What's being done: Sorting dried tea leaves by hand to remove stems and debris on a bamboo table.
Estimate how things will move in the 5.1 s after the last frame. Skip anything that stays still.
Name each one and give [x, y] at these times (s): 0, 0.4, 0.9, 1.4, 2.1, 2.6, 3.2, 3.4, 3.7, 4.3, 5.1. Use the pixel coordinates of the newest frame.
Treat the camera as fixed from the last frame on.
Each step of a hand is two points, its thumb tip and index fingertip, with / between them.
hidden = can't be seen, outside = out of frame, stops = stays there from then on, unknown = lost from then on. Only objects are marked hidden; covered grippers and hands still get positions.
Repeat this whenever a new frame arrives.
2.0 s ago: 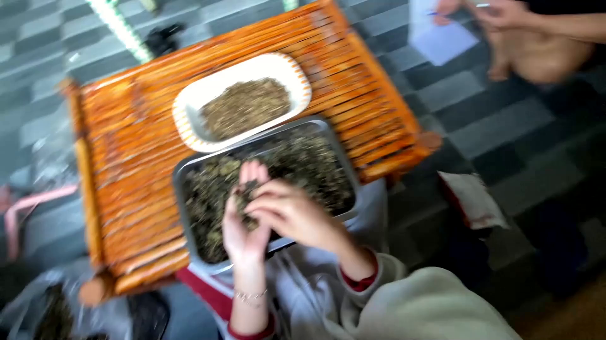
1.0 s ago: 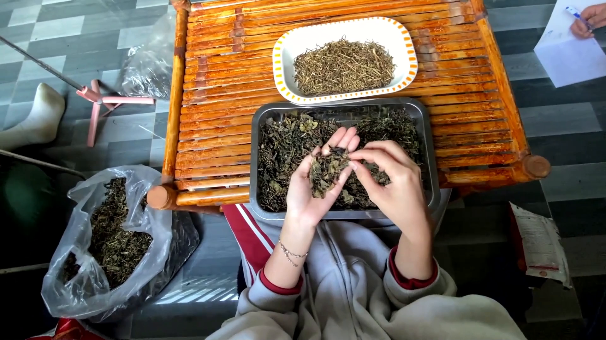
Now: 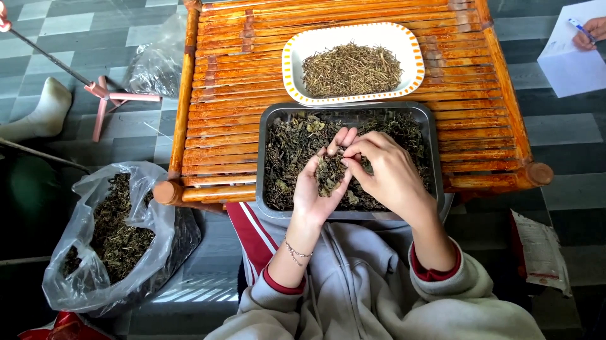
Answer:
left hand: [323, 149]/[344, 129] [321, 149]/[340, 126] [320, 151]/[339, 130] [320, 152]/[339, 131] [325, 156]/[328, 151] [326, 153]/[327, 148] [326, 144]/[330, 141] [324, 144]/[323, 144] [322, 145]/[317, 147] [316, 143]/[314, 144] [314, 142]/[321, 137]
right hand: [347, 162]/[348, 157] [345, 164]/[347, 157] [344, 151]/[346, 145] [349, 143]/[350, 136] [344, 144]/[346, 139] [344, 140]/[347, 137] [343, 141]/[347, 138] [349, 145]/[352, 144] [347, 140]/[349, 138] [334, 135]/[341, 138] [335, 133]/[342, 138]

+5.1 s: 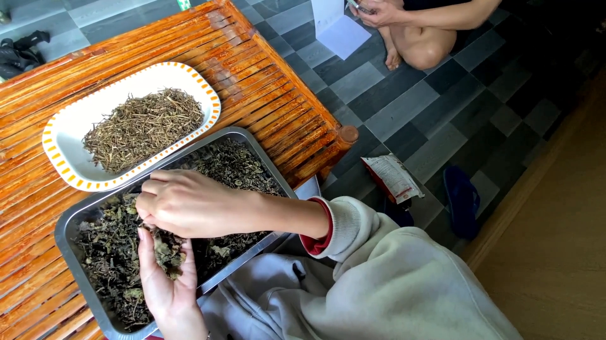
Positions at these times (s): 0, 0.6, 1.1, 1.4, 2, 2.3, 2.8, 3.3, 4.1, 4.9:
handful of dried tea leaves: [169, 251] [162, 258] [146, 262] [144, 263] [151, 260] [149, 263] [161, 249] [162, 229] [169, 232] [171, 238]
left hand: [138, 233]/[152, 216] [128, 240]/[142, 218] [111, 244]/[127, 230] [115, 248]/[124, 233] [129, 241]/[129, 233] [127, 246]/[128, 237] [141, 232]/[144, 224] [144, 217]/[151, 212] [135, 214]/[147, 183] [147, 219]/[160, 186]
right hand: [149, 216]/[162, 215] [134, 226]/[143, 226] [147, 229]/[142, 224] [160, 233]/[154, 222] [172, 125]/[201, 134] [178, 113]/[163, 124] [213, 246]/[190, 243] [171, 262]/[154, 250] [177, 209]/[171, 202] [165, 234]/[154, 231]

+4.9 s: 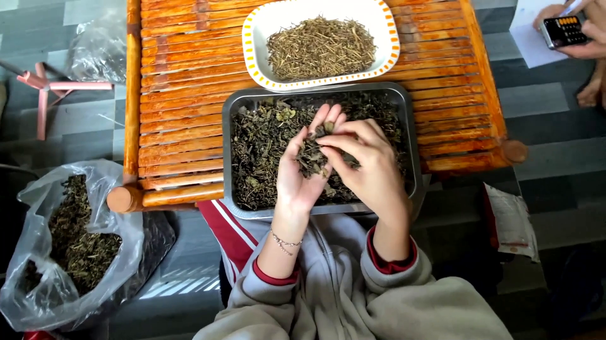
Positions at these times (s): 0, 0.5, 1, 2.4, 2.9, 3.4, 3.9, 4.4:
handful of dried tea leaves: [312, 154] [314, 155] [320, 156] [295, 104] [294, 103] [291, 105] [293, 106] [301, 113]
left hand: [306, 129]/[327, 106] [306, 133]/[325, 109] [309, 136]/[325, 118] [303, 82]/[308, 87] [300, 80]/[311, 84] [295, 84]/[307, 83] [298, 86]/[312, 87] [311, 91]/[323, 97]
right hand: [325, 149]/[320, 141] [327, 150]/[321, 143] [338, 142]/[333, 137] [315, 85]/[302, 74] [316, 63]/[310, 62] [325, 40]/[322, 42] [328, 39]/[324, 38] [317, 81]/[313, 82]

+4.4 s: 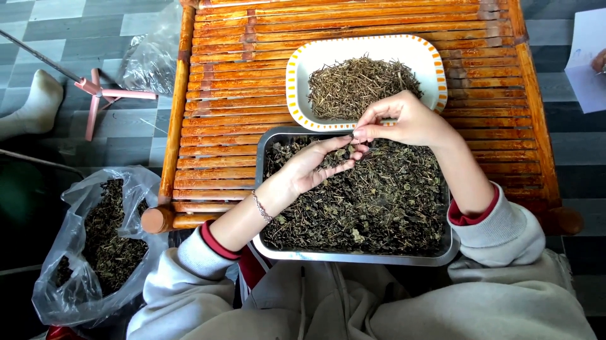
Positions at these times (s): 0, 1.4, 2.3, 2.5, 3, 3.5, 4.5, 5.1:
right hand: [357, 132]/[353, 132] [349, 156]/[343, 153] [350, 157]/[346, 158] [352, 159]/[346, 158] [354, 156]/[350, 156] [358, 145]/[350, 147] [359, 131]/[348, 130] [358, 138]/[357, 137]

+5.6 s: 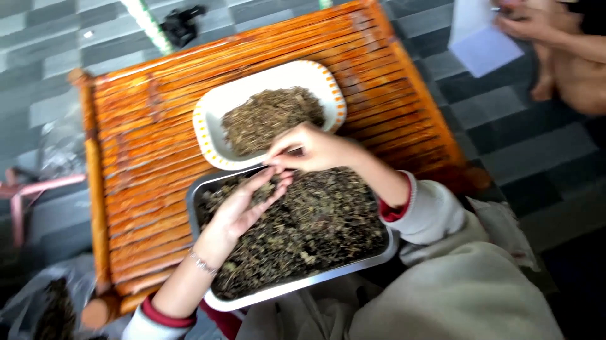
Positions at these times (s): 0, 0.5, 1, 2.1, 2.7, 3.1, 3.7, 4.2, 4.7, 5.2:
handful of dried tea leaves: [262, 192] [265, 193] [265, 189] [258, 185] [270, 189] [275, 192] [275, 193] [280, 199] [279, 201] [279, 194]
left hand: [272, 169]/[283, 168] [275, 175]/[285, 167] [267, 166]/[285, 166] [252, 164]/[272, 156] [255, 157]/[289, 162] [254, 159]/[293, 167] [245, 156]/[299, 171] [242, 157]/[300, 176] [241, 158]/[305, 178] [260, 160]/[303, 173]
right hand: [272, 163]/[264, 166] [273, 171]/[261, 165] [276, 163]/[261, 157] [274, 173]/[265, 171] [274, 183]/[269, 179] [270, 181]/[266, 177] [274, 140]/[265, 129] [273, 190]/[267, 184] [272, 193]/[272, 187] [268, 163]/[268, 157]

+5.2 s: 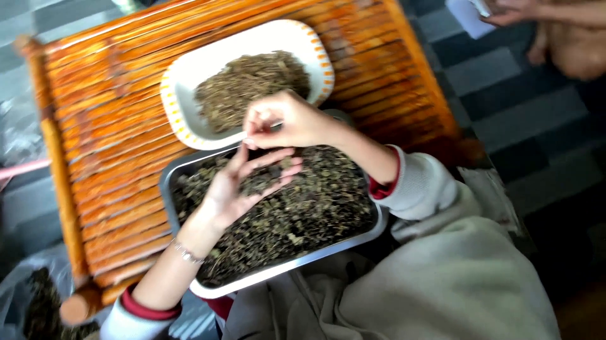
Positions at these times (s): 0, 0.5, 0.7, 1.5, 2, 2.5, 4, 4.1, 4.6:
handful of dried tea leaves: [264, 177] [267, 182] [260, 184] [261, 179] [263, 182] [263, 184] [266, 174] [268, 174] [274, 186]
left hand: [240, 141]/[290, 152] [272, 174]/[292, 158] [249, 165]/[266, 163] [230, 140]/[275, 147] [215, 136]/[277, 154] [212, 134]/[286, 155] [223, 137]/[287, 147] [227, 138]/[289, 147] [219, 140]/[293, 158]
right hand: [249, 144]/[248, 138] [246, 104]/[244, 90] [250, 182]/[245, 169] [252, 174]/[253, 172] [256, 181]/[252, 175] [262, 180]/[258, 174] [243, 141]/[232, 138] [248, 116]/[238, 114] [255, 182]/[260, 172]

